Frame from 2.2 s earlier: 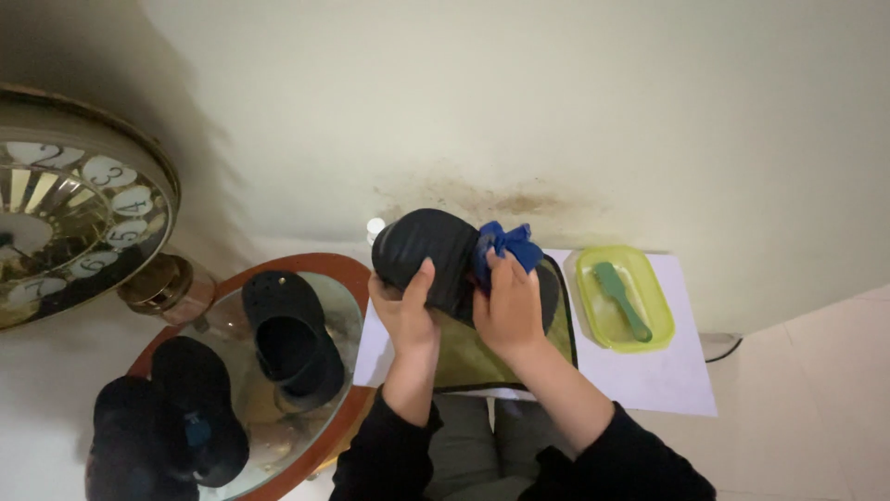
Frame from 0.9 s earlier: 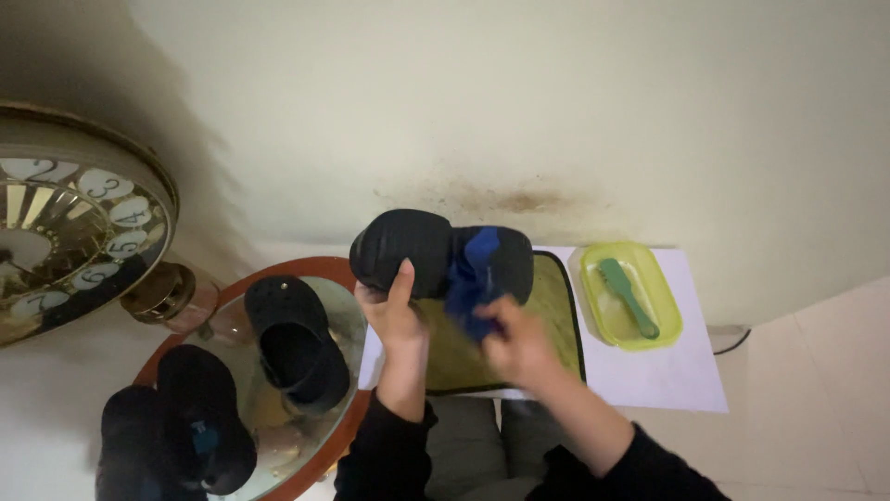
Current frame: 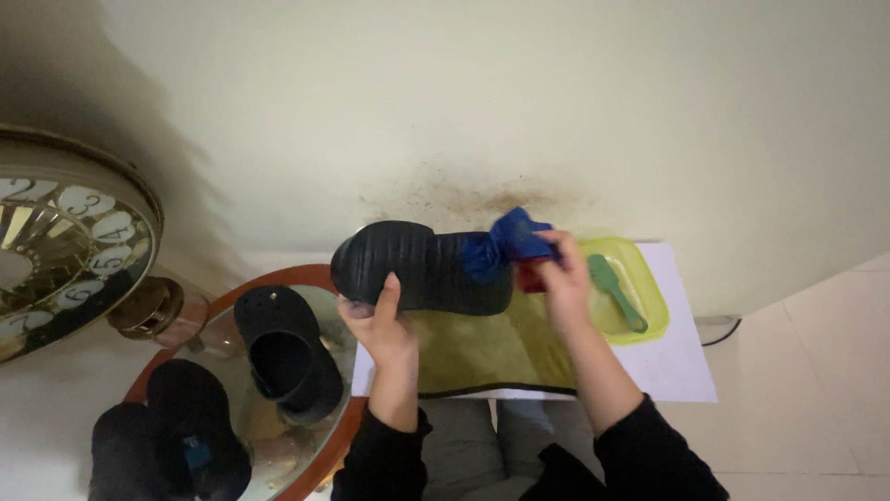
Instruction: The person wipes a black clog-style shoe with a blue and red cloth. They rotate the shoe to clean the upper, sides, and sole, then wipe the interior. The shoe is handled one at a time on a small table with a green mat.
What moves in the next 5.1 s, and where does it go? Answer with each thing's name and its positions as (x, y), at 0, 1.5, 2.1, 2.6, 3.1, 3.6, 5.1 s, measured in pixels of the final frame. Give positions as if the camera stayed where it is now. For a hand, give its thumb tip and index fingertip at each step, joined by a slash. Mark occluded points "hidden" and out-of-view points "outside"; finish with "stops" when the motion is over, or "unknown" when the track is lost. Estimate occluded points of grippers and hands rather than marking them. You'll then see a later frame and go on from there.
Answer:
black platform clog with charms: (421, 269) (408, 272) (406, 271) (394, 273) (409, 297) (394, 271) (412, 282)
blue and red cloth: (512, 248) (508, 275) (484, 297) (492, 316) (525, 276) (515, 332) (532, 301)
left hand: (395, 274)/(364, 288) (372, 276)/(344, 288) (377, 282)/(345, 291) (334, 285)/(316, 289) (327, 284)/(336, 278) (322, 288)/(328, 280) (328, 281)/(339, 273)
right hand: (529, 268)/(534, 241) (522, 291)/(497, 275) (499, 309)/(474, 291) (509, 345)/(487, 334) (520, 305)/(501, 280) (535, 335)/(509, 327) (531, 328)/(506, 312)

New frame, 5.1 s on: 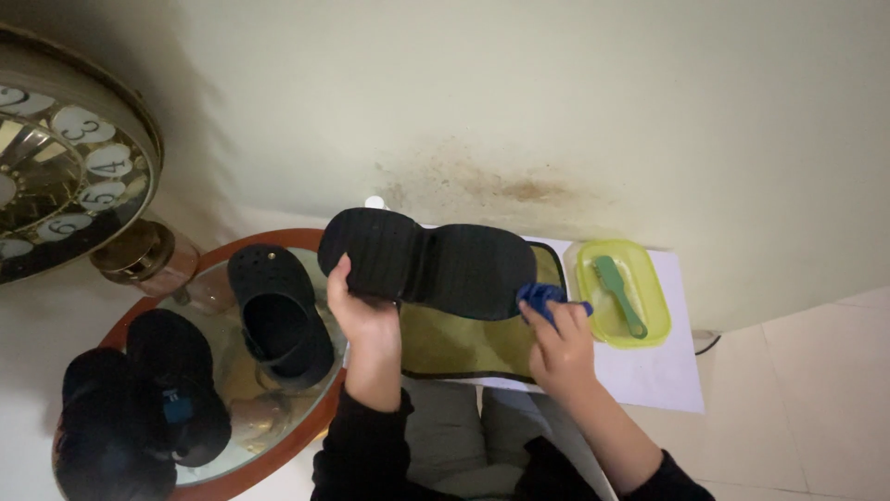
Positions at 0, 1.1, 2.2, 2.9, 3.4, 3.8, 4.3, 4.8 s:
black platform clog with charms: (427, 266) (452, 262) (438, 259) (424, 251) (425, 260) (434, 259) (428, 267) (424, 276)
blue and red cloth: (548, 301) (552, 278) (495, 233) (537, 263) (532, 250) (569, 265) (557, 265) (512, 248)
left hand: (341, 254)/(352, 247) (365, 246)/(383, 258) (494, 296)/(485, 296) (453, 282)/(449, 276) (447, 280)/(437, 270) (415, 258)/(406, 252) (422, 277)/(411, 268) (454, 286)/(442, 276)
right hand: (543, 328)/(520, 308) (540, 284)/(550, 237) (498, 259)/(492, 232) (567, 274)/(536, 279) (541, 296)/(509, 287) (581, 287)/(563, 269) (566, 302)/(540, 293) (507, 300)/(469, 278)

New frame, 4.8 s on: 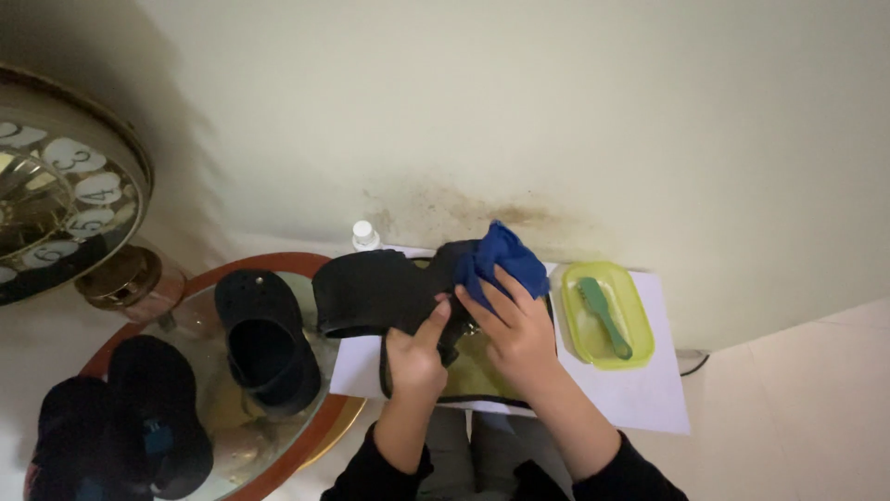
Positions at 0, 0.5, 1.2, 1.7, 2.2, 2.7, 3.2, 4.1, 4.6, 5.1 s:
black platform clog with charms: (417, 292) (423, 282) (431, 280) (440, 271) (456, 267) (458, 257) (455, 256) (461, 269) (438, 270) (434, 276)
blue and red cloth: (501, 264) (555, 308) (524, 287) (507, 256) (554, 224) (501, 311) (505, 301) (518, 291) (550, 269) (519, 258)
left hand: (446, 302)/(435, 293) (398, 283)/(390, 278) (403, 277)/(407, 270) (422, 263)/(427, 256) (420, 270)/(427, 260) (406, 269)/(414, 258) (406, 273)/(417, 264) (413, 282)/(421, 271) (400, 277)/(409, 268) (431, 278)/(433, 270)
right hand: (497, 315)/(460, 293) (572, 317)/(564, 287) (542, 309)/(520, 298) (482, 298)/(463, 279) (564, 259)/(556, 229) (522, 307)/(521, 279) (512, 308)/(529, 268) (518, 301)/(534, 269) (552, 298)/(544, 255) (509, 295)/(490, 284)

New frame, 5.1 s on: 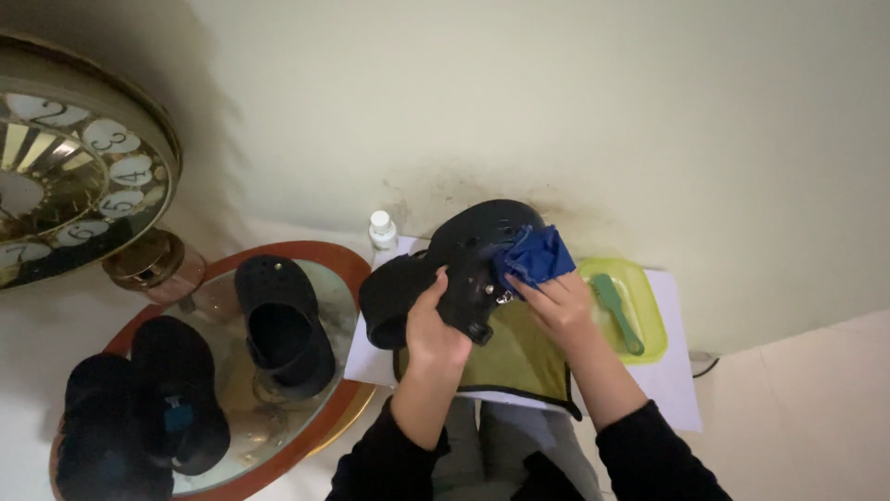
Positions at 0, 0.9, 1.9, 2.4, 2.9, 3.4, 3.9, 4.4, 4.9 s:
black platform clog with charms: (449, 273) (435, 274) (479, 272) (461, 276) (462, 273) (482, 256) (447, 265) (456, 270) (439, 268)
blue and red cloth: (535, 257) (545, 291) (528, 278) (547, 245) (548, 328) (530, 371) (539, 358) (495, 261) (535, 306)
left hand: (446, 275)/(448, 267) (466, 287)/(454, 288) (493, 313)/(483, 296) (475, 318)/(460, 305) (465, 293)/(465, 289) (458, 296)/(437, 280) (476, 298)/(453, 274) (499, 306)/(458, 282) (471, 291)/(448, 270)
right hand: (524, 294)/(505, 282) (554, 322)/(534, 311) (519, 307)/(503, 284) (560, 241)/(545, 217) (512, 294)/(518, 280) (535, 296)/(533, 292) (546, 302)/(533, 305) (503, 297)/(480, 266) (547, 322)/(515, 305)

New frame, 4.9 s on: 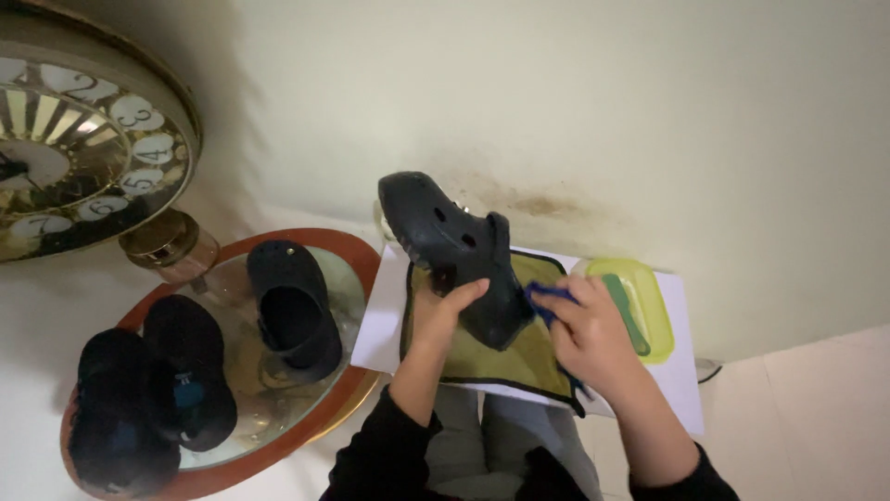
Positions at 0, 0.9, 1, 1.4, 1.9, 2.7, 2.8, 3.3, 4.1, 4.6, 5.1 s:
black platform clog with charms: (453, 259) (454, 259) (454, 257) (479, 278) (485, 290) (473, 292) (469, 292) (472, 283) (459, 287) (453, 280) (459, 274)
blue and red cloth: (548, 301) (538, 341) (540, 336) (560, 292) (588, 293) (596, 269) (605, 268) (552, 286) (594, 281) (588, 330) (600, 273)
left hand: (484, 283)/(461, 262) (481, 287)/(453, 256) (488, 289)/(452, 255) (511, 331)/(478, 268) (494, 361)/(488, 293) (453, 346)/(481, 327) (457, 345)/(482, 323) (483, 331)/(487, 292) (442, 337)/(465, 304) (437, 339)/(458, 304) (466, 340)/(465, 288)
right hand: (558, 317)/(528, 298) (531, 369)/(513, 349) (556, 354)/(534, 342) (549, 331)/(526, 311) (588, 297)/(562, 275) (601, 259)/(603, 252) (606, 264)/(617, 250) (549, 274)/(552, 255) (604, 261)/(603, 249) (591, 341)/(567, 327) (611, 254)/(610, 233)

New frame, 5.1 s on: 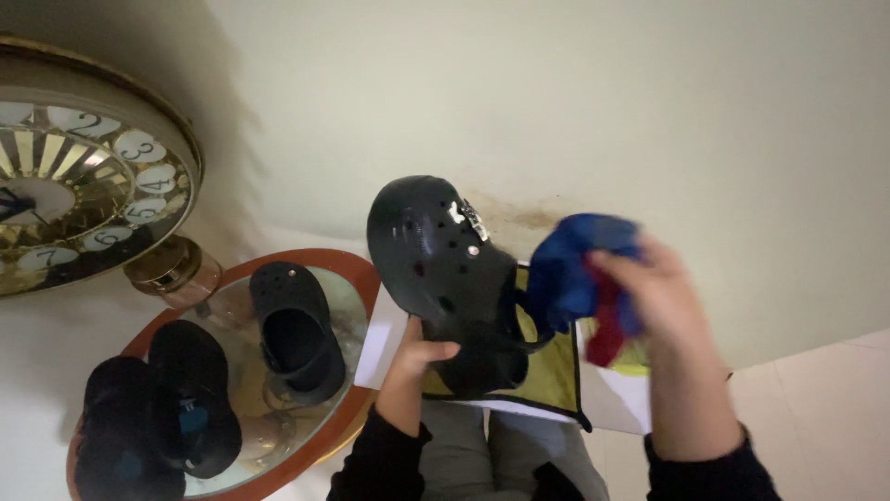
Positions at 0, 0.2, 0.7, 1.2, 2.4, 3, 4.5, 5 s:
black platform clog with charms: (451, 284) (459, 283) (451, 287) (470, 309) (485, 327) (488, 310) (445, 279) (459, 279)
blue and red cloth: (585, 278) (531, 282) (567, 338) (591, 288) (499, 274) (527, 276) (512, 293) (557, 272)
left hand: (459, 349)/(457, 298) (474, 357)/(450, 282) (460, 352)/(441, 286) (466, 331)/(476, 288) (457, 316)/(489, 302) (467, 301)/(489, 297) (437, 283)/(463, 269) (428, 276)/(455, 259)
right hand: (596, 259)/(594, 239) (531, 293)/(530, 264) (581, 349)/(557, 326) (558, 317)/(593, 271) (524, 301)/(508, 305) (543, 316)/(539, 319) (531, 358)/(508, 344) (577, 275)/(578, 274)

